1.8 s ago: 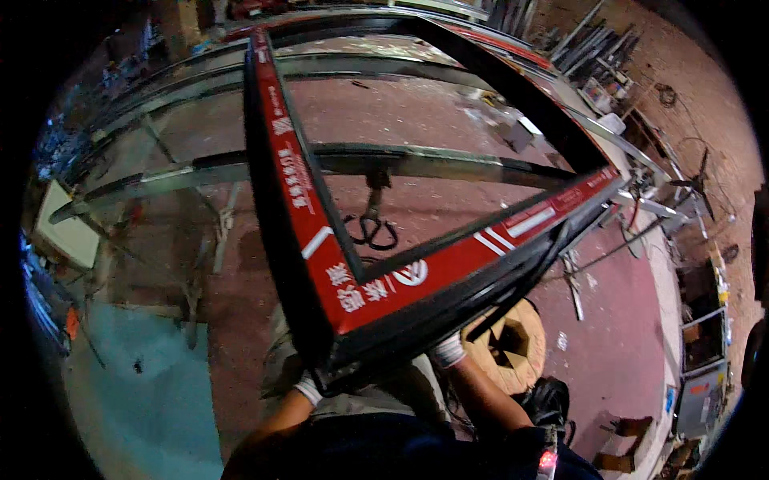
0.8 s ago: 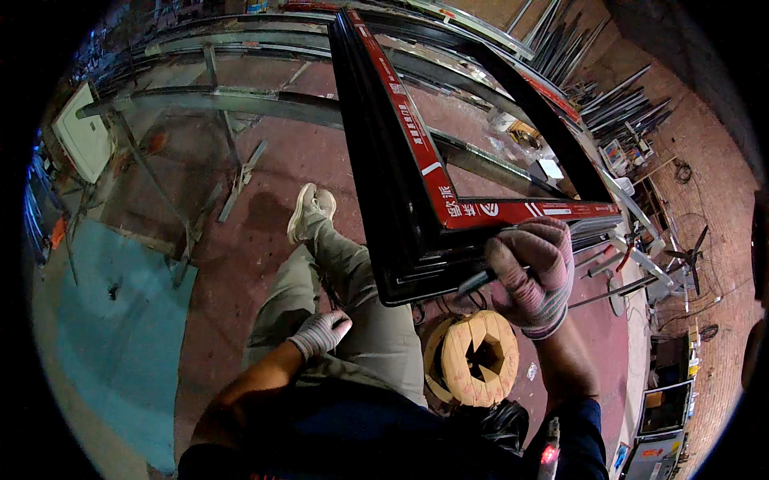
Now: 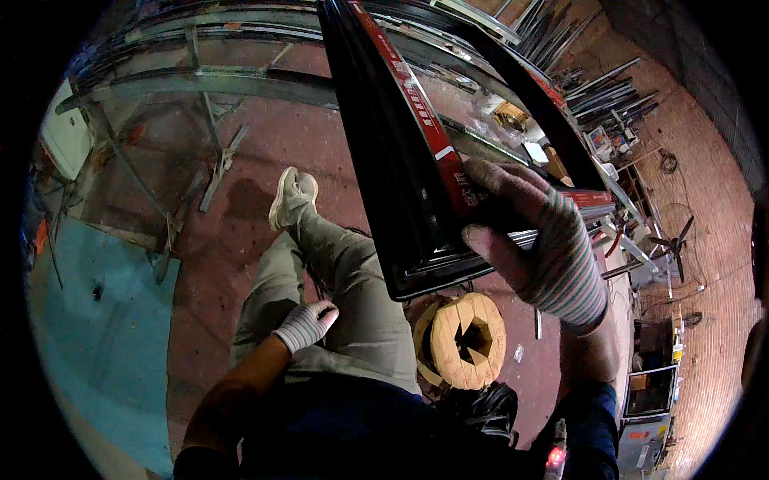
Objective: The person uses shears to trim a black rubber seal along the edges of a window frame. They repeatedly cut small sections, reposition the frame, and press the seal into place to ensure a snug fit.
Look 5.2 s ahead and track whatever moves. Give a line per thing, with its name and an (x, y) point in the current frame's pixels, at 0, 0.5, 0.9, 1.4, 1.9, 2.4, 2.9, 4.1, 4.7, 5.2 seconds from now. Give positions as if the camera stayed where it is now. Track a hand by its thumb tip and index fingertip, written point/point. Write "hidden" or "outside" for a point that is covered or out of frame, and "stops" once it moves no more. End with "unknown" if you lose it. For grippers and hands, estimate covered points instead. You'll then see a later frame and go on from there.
black rubber seal strip: (487, 198) hidden hidden hidden hidden hidden (504, 272) hidden (479, 181) hidden
right hand: (473, 237)/(475, 166) (470, 231)/(465, 144) (476, 235)/(473, 152) (467, 250)/(459, 153) (470, 232)/(438, 161) (453, 237)/(462, 139) (499, 263)/(498, 179) (494, 254)/(506, 227) (485, 240)/(492, 205) (478, 232)/(456, 163)

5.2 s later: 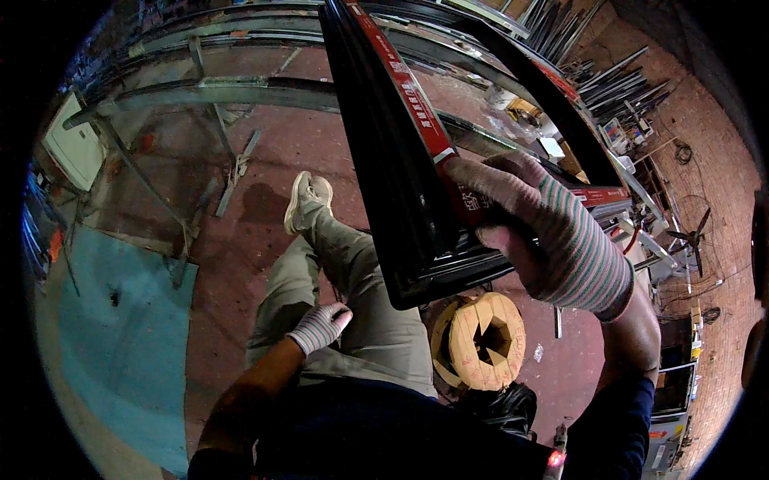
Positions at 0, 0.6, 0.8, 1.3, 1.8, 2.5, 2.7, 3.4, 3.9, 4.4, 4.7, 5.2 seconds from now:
black window frame with red tape: (459, 146) (459, 146) (459, 146) (460, 146) (460, 143) (475, 142) (474, 140) (482, 139) (481, 133) (472, 128) (476, 127) (465, 123)
black rubber seal strip: hidden hidden hidden (469, 185) (471, 188) (491, 182) (481, 171) (508, 167) (470, 154) (441, 143) (470, 145) (465, 145)
right hand: (484, 236)/(457, 164) (467, 246)/(458, 142) (474, 248)/(472, 148) (483, 251)/(474, 166) (494, 250)/(480, 174) (516, 229)/(504, 162) (499, 220)/(491, 154) (526, 209)/(513, 147) (491, 195)/(486, 144) (448, 183)/(456, 140) (484, 187)/(480, 141) (471, 184)/(475, 151)

